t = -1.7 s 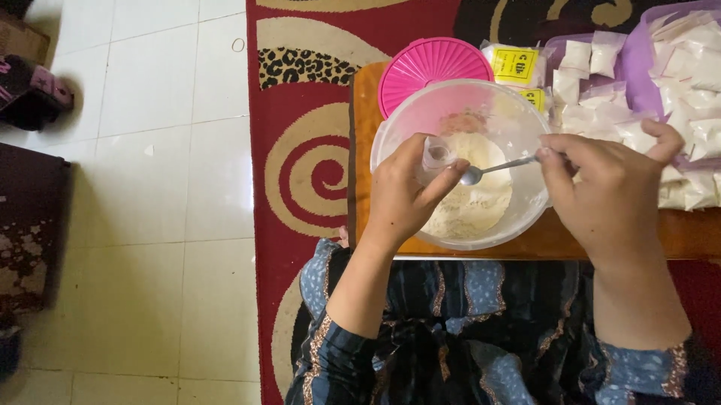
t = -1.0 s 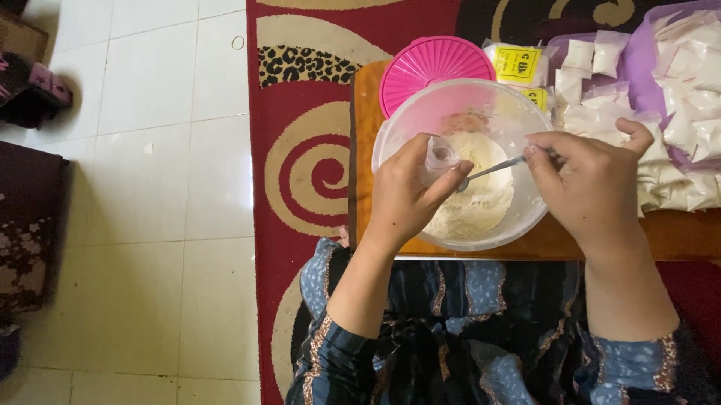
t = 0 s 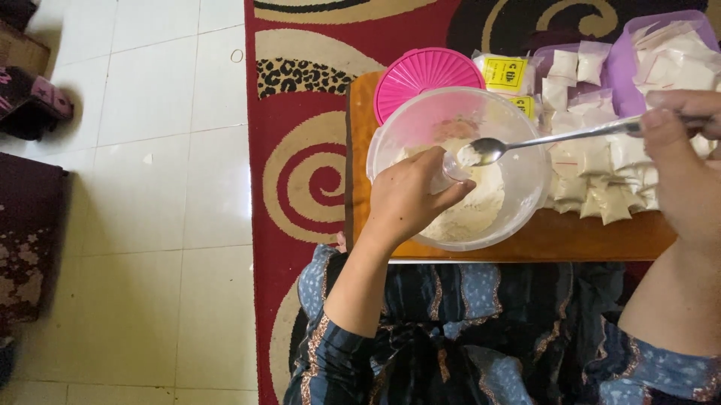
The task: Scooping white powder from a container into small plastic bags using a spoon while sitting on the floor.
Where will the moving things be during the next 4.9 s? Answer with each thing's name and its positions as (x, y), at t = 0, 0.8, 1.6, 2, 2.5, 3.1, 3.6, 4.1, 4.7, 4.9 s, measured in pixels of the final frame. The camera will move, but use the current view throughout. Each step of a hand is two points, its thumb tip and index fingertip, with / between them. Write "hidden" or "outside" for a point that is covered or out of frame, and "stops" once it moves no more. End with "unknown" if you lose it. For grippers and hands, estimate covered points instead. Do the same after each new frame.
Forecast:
long metal spoon: (575, 136) (550, 151) (501, 168) (509, 165) (581, 134) (506, 179) (557, 151) (502, 166) (517, 161) (554, 149)
small clear plastic bag: (453, 168) (438, 157) (439, 156) (441, 159) (450, 169) (448, 168) (433, 157) (436, 155) (439, 157) (447, 166)
left hand: (468, 185)/(439, 171) (461, 171)/(437, 158) (468, 173)/(435, 155) (471, 176)/(435, 160) (471, 185)/(435, 176) (472, 184)/(436, 181) (461, 165)/(435, 158) (463, 169)/(435, 149) (471, 174)/(435, 153) (472, 182)/(438, 162)
right hand: (658, 114)/(669, 99) (641, 179)/(651, 167) (527, 148)/(520, 152) (541, 147)/(538, 141) (672, 108)/(673, 98) (551, 185)/(555, 182) (634, 150)/(643, 142) (530, 149)/(522, 151) (558, 142)/(556, 140) (615, 129)/(618, 122)

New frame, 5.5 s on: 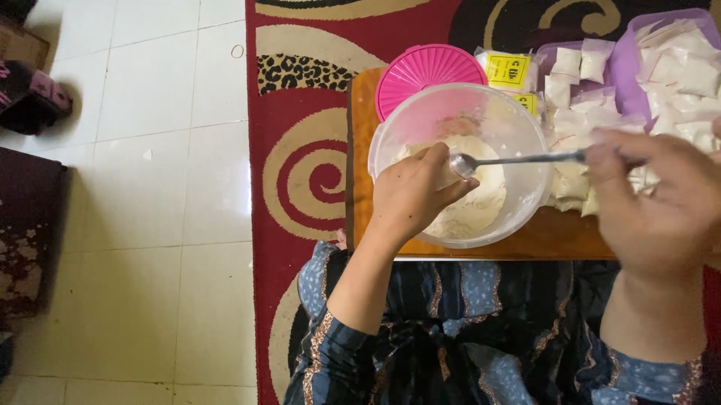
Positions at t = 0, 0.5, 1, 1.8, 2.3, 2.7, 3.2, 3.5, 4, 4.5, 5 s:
long metal spoon: (541, 159) (539, 159) (507, 160) (519, 160) (582, 135) (515, 177) (553, 154) (496, 155) (502, 154) (555, 141) (580, 136)
small clear plastic bag: (454, 168) (448, 159) (443, 152) (446, 156) (458, 168) (454, 164) (444, 154) (446, 154) (447, 154) (450, 159) (458, 170)
left hand: (471, 185)/(442, 164) (469, 170)/(441, 151) (466, 164)/(439, 155) (475, 172)/(440, 158) (471, 186)/(443, 171) (474, 183)/(445, 173) (456, 162)/(445, 147) (468, 169)/(446, 157) (470, 171)/(442, 161) (474, 178)/(440, 163) (473, 187)/(440, 174)
right hand: (597, 144)/(608, 130) (612, 184)/(624, 172) (542, 142)/(531, 145) (558, 139)/(557, 132) (676, 115)/(675, 103) (578, 185)/(573, 192) (613, 147)/(617, 137) (527, 137)/(519, 137) (526, 139)/(524, 134) (611, 124)/(614, 115) (671, 111)/(677, 102)

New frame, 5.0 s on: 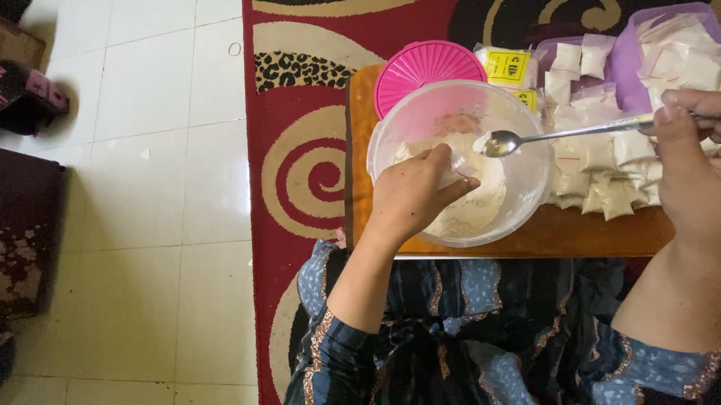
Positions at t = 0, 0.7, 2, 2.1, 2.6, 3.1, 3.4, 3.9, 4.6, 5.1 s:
long metal spoon: (580, 132) (511, 177) (521, 165) (529, 161) (584, 124) (512, 174) (549, 157) (523, 165) (527, 162) (585, 131)
small clear plastic bag: (457, 166) (454, 161) (445, 152) (446, 153) (457, 165) (453, 162) (447, 156) (438, 149) (443, 153) (458, 166)
left hand: (472, 183)/(440, 171) (471, 176)/(445, 162) (470, 167)/(442, 149) (469, 168)/(440, 154) (477, 184)/(444, 167) (472, 178)/(442, 168) (466, 169)/(440, 163) (464, 166)/(431, 133) (468, 170)/(437, 143) (475, 192)/(444, 158)
right hand: (672, 106)/(678, 97) (562, 191)/(566, 188) (563, 142)/(561, 137) (572, 138)/(573, 131) (690, 92)/(686, 81) (560, 170)/(565, 174) (639, 187)/(648, 187) (565, 146)/(556, 150) (579, 136)/(577, 133) (686, 102)/(686, 88)

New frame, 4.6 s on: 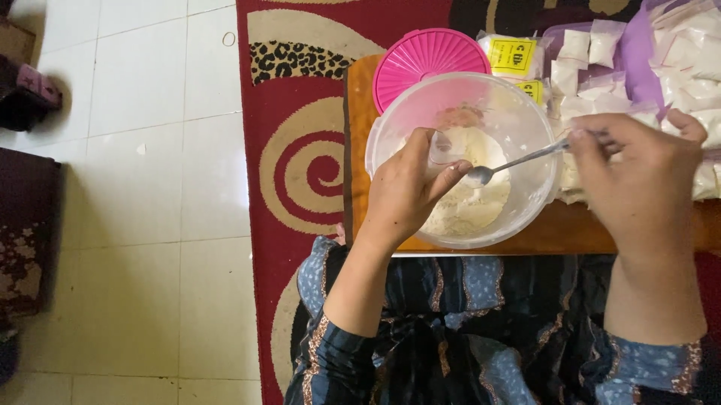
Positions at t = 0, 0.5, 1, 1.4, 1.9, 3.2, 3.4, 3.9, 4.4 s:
long metal spoon: (530, 158) (590, 124) (518, 166) (540, 165) (527, 157) (592, 121) (589, 124) (512, 171) (586, 134)
small clear plastic bag: (442, 150) (457, 162) (452, 160) (446, 155) (445, 152) (458, 164) (459, 166) (451, 158) (449, 154)
left hand: (467, 168)/(435, 140) (475, 190)/(443, 155) (475, 183)/(443, 159) (469, 167)/(444, 151) (475, 173)/(436, 139) (475, 188)/(445, 161) (476, 189)/(446, 163) (473, 178)/(444, 162) (461, 168)/(447, 148)
right hand: (584, 130)/(582, 127) (699, 92)/(698, 78) (566, 144)/(572, 158) (620, 236)/(642, 220) (569, 135)/(557, 145) (700, 94)/(699, 77) (697, 91)/(696, 77) (562, 163)/(569, 169) (674, 148)/(677, 148)

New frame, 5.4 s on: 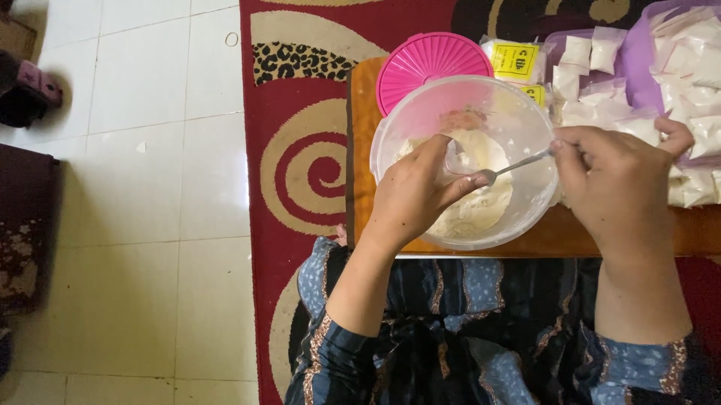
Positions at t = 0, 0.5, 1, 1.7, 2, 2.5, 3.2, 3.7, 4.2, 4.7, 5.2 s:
long metal spoon: (525, 161) (591, 137) (549, 159) (585, 137) (517, 156) (509, 161) (592, 122) (530, 165) (595, 142) (511, 156) (516, 155)
small clear plastic bag: (455, 159) (465, 170) (464, 166) (449, 149) (448, 148) (449, 150) (458, 157) (458, 159) (451, 152) stops
left hand: (488, 186)/(449, 157) (480, 196)/(450, 161) (478, 192)/(451, 165) (460, 164)/(447, 135) (478, 171)/(437, 132) (474, 170)/(447, 134) (481, 180)/(448, 152) (481, 180)/(451, 157) (469, 167)/(447, 150) (471, 173)/(447, 156) (479, 177)/(447, 153)
right hand: (571, 133)/(560, 142) (681, 118)/(686, 107) (614, 143)/(628, 134) (664, 150)/(667, 146) (551, 137)/(542, 144) (540, 140)/(535, 140) (705, 100)/(703, 83) (588, 167)/(600, 160) (703, 170)/(684, 176) (540, 134)/(531, 139) (559, 128)/(548, 135)

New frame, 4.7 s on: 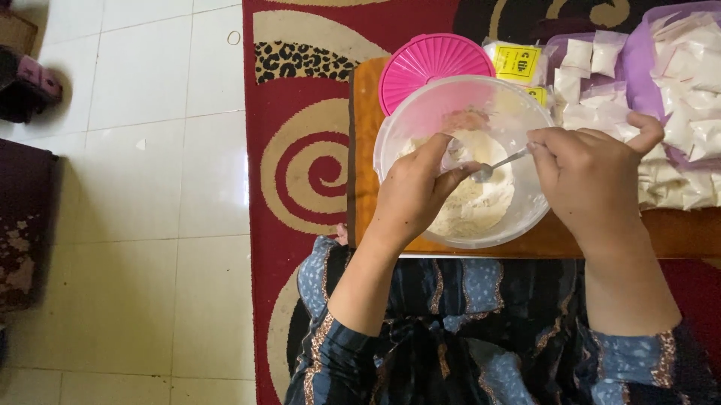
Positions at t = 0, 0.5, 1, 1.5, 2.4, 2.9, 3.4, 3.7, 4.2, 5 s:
long metal spoon: (513, 158) (518, 157) (597, 126) (542, 147) (607, 148) (514, 153) (522, 154) (562, 148) (583, 139) (592, 147)
left hand: (474, 173)/(450, 157) (483, 177)/(451, 154) (485, 188)/(450, 154) (484, 189)/(452, 160) (476, 170)/(451, 141) (483, 181)/(450, 153) (483, 178)/(446, 140) (485, 180)/(449, 153) (486, 187)/(448, 157) (472, 168)/(453, 144)
right hand: (541, 137)/(533, 141) (560, 131)/(549, 137) (705, 106)/(700, 95) (609, 134)/(617, 121) (706, 170)/(703, 167) (540, 140)/(534, 144) (557, 139)/(557, 132) (621, 130)/(625, 116) (690, 116)/(685, 106) (707, 181)/(682, 182)

